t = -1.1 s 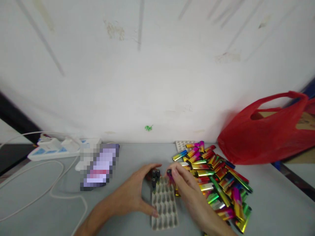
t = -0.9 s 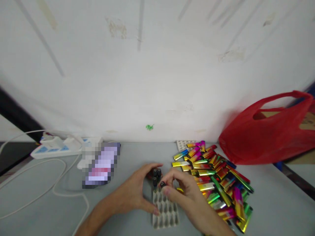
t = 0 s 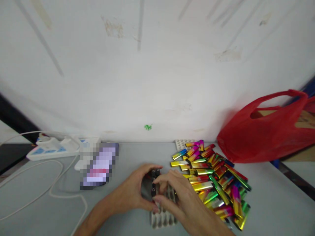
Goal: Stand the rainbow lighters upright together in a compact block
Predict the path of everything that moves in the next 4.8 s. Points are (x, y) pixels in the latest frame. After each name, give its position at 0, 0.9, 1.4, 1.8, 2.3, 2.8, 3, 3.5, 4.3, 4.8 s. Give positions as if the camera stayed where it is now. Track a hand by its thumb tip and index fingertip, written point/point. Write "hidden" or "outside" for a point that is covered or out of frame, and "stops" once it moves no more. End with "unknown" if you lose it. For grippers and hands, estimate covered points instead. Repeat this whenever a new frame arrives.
blue and gold lighter: (179, 154) (173, 161) (171, 168) (171, 170) (172, 168) (177, 169) (178, 168) (178, 166) (181, 169) (181, 171)
left hand: (161, 216)/(162, 168) (160, 213)/(163, 172) (160, 211)/(162, 174) (160, 214)/(161, 176) (161, 213)/(162, 173) (160, 217)/(163, 171) (160, 216)/(161, 170) (159, 228)/(162, 168) (158, 232)/(160, 163) (162, 227)/(162, 164)
right hand: (156, 199)/(154, 187) (183, 170)/(169, 159) (176, 173)/(170, 168) (173, 171)/(169, 170) (166, 171)/(169, 174) (176, 162)/(173, 178) (181, 158)/(176, 178) (172, 164)/(176, 174) (181, 159)/(181, 181) (180, 161)/(183, 182)

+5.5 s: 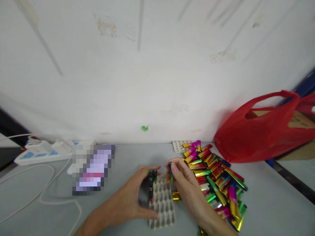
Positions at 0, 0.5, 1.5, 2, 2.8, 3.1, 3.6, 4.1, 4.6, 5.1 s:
blue and gold lighter: (171, 171) (162, 174) stops
gold lighter: hidden hidden (171, 169) (170, 161) (176, 170) (173, 172) (179, 174) (176, 173) (172, 175) (169, 178)
left hand: (158, 222)/(161, 169) (160, 216)/(162, 168) outside/(155, 162) outside/(155, 162) outside/(156, 163) (157, 235)/(156, 163) (155, 233)/(155, 162) unknown
right hand: (172, 164)/(167, 171) (162, 175)/(159, 174) (175, 171)/(173, 167) (171, 165)/(170, 166) (176, 158)/(172, 173) (173, 161)/(170, 178) (176, 166)/(183, 186) (174, 164)/(176, 186) unknown

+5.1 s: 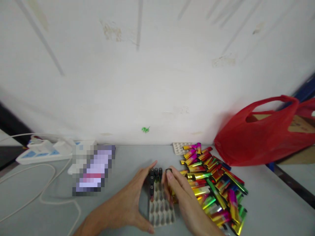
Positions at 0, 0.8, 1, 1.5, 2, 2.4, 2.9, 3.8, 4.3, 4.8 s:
gold lighter: (169, 180) (159, 206) (159, 206) (153, 203) stops
magenta and gold lighter: (191, 159) (191, 159) (191, 159) (191, 159) (191, 159) (191, 159) (190, 159) (190, 160) (181, 163) (171, 163)
right hand: (167, 175)/(162, 182) (144, 221)/(150, 211) (142, 222)/(151, 209) (145, 215)/(151, 202) (147, 210)/(152, 208) (162, 183)/(162, 195) (185, 162)/(191, 153) (191, 159)/(193, 157) (183, 165)/(184, 161) (175, 164)/(174, 164)

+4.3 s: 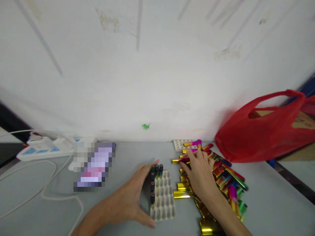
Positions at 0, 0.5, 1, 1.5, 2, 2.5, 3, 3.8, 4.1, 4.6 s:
magenta and gold lighter: (181, 160) (171, 159) (185, 161) (181, 172) (177, 173) (174, 175) (170, 172) (165, 168) stops
pink-red and gold lighter: hidden hidden hidden (188, 157) (188, 157) (188, 157) (188, 157) (188, 157) (185, 157) (180, 158)
right hand: (183, 161)/(184, 158) (175, 161)/(173, 161) (187, 149)/(181, 158) (178, 161)/(182, 182) (175, 161)/(176, 183) (172, 167)/(175, 186) unknown

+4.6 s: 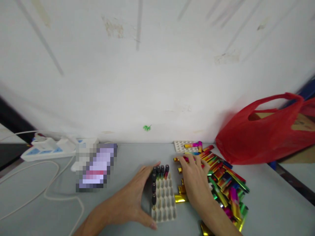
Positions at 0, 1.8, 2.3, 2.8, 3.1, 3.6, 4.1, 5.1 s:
pink-red and gold lighter: (182, 159) (182, 167) (177, 165) (176, 172) (174, 168) (165, 177) (161, 178) (160, 179)
right hand: (185, 166)/(176, 158) (179, 160)/(181, 177) (175, 162)/(176, 177) (172, 165)/(177, 185) (173, 165)/(170, 179) (163, 182)/(157, 180) (162, 185)/(157, 178) (163, 185)/(157, 180)

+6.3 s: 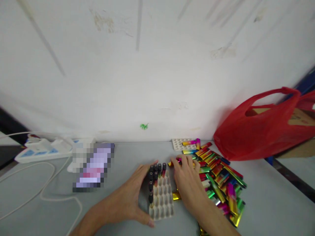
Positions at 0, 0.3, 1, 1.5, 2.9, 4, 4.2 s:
magenta and gold lighter: (176, 161) (176, 162) (179, 155) (183, 158) (181, 170) (172, 168) (168, 168)
right hand: (180, 168)/(172, 161) (181, 168)/(171, 165) (178, 157)/(172, 152) (177, 155)/(175, 162) (178, 160)/(183, 181) (174, 161)/(171, 170) (169, 167)/(168, 172)

